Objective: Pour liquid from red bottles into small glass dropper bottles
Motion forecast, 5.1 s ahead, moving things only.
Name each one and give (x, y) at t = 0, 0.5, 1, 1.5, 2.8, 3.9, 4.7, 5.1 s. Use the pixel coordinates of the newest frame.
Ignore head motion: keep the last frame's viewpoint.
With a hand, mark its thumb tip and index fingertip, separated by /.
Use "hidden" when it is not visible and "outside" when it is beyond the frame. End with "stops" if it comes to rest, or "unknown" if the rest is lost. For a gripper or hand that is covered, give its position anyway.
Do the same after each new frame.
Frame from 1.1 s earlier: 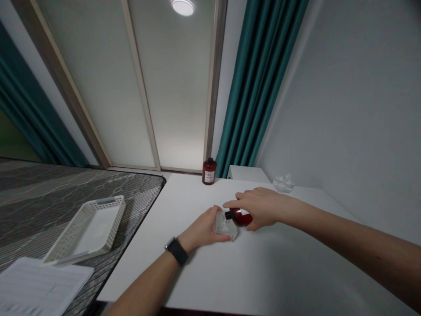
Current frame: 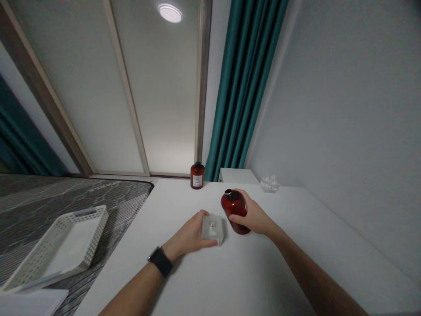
red bottle: (236, 211) (225, 196) (221, 196) stops
white pump top with tube: hidden hidden (249, 206) hidden (252, 203) (241, 207) (236, 208) (235, 207)
left hand: (216, 243)/(210, 221) (214, 246)/(210, 220) (206, 238)/(208, 217) (208, 239)/(208, 220) (207, 233)/(209, 216) stops
right hand: (231, 217)/(231, 192) (222, 196)/(227, 181) (217, 198)/(229, 177) (238, 205)/(237, 195) (250, 204)/(248, 201) (242, 204)/(238, 205) (239, 202)/(239, 195) (233, 208)/(238, 192)

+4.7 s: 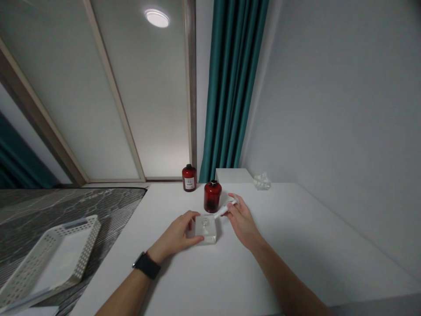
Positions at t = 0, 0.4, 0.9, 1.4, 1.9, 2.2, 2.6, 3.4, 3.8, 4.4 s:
white pump top with tube: (226, 208) (225, 207) (217, 209) (208, 215) (206, 217) stops
left hand: (200, 237)/(200, 218) (201, 238)/(201, 218) (201, 238)/(201, 218) (202, 238)/(201, 218) (202, 238)/(201, 217) (200, 223)/(201, 217) (201, 222)/(201, 222) (202, 224)/(201, 223) (199, 222)/(201, 224) (199, 222)/(201, 224)
right hand: (229, 202)/(229, 195) (222, 209)/(227, 192) (216, 213)/(221, 196) (210, 221)/(207, 203) (208, 224)/(202, 208) (209, 224)/(203, 207) (208, 223)/(204, 206) (207, 221)/(204, 206) (210, 223)/(208, 205) (210, 224)/(209, 204)

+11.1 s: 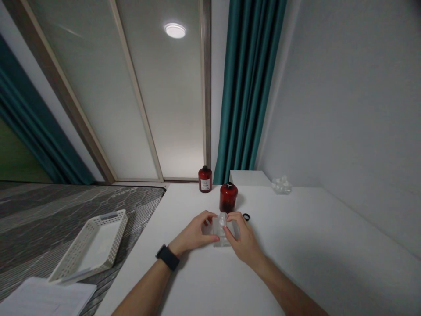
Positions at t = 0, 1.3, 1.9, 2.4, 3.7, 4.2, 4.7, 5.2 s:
red bottle: (228, 197) (228, 197) (228, 197) (228, 197) (228, 197) (228, 198) (223, 206) (217, 217)
square clear glass bottle: (222, 233) (227, 227) (248, 212) (259, 204) stops
white pump top with tube: (223, 219) (229, 215) (253, 199) (261, 191) stops
left hand: (219, 239)/(218, 220) (221, 239)/(221, 213) (220, 231)/(224, 225) (220, 231)/(224, 229) (219, 213)/(218, 200) (231, 198)/(226, 184) (226, 206)/(219, 189) (219, 219)/(213, 201)
right hand: (227, 226)/(226, 223) (230, 240)/(227, 214) (250, 219)/(249, 200) (260, 208)/(263, 192) (250, 223)/(241, 216) stops

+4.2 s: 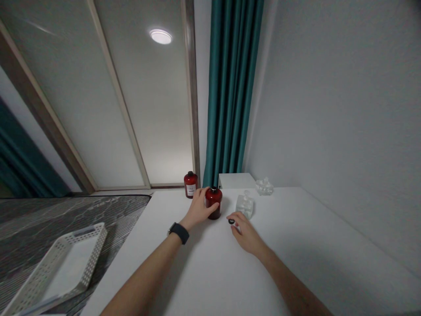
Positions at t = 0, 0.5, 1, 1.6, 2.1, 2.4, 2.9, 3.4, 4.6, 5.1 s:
red bottle: (213, 203) (207, 212) (201, 223) (198, 225) (201, 227) stops
small black screw cap: (232, 221) (232, 221) (232, 221) (226, 217) (219, 208) (219, 206) (206, 208) (205, 208) (204, 212) (204, 212)
left hand: (216, 203)/(211, 189) (211, 212)/(203, 195) (203, 225)/(197, 207) (201, 223)/(195, 207) (203, 227)/(197, 209) (205, 228)/(198, 210) (207, 231)/(201, 211) (202, 231)/(200, 213) (202, 231)/(202, 211) (203, 231)/(202, 210)
right hand: (234, 227)/(226, 221) (234, 226)/(226, 220) (235, 228)/(227, 218) (228, 219)/(221, 215) (218, 208)/(213, 205) (220, 206)/(221, 206) (210, 211)/(206, 207) (209, 213)/(206, 210) (210, 219)/(207, 205) (210, 219)/(207, 202)

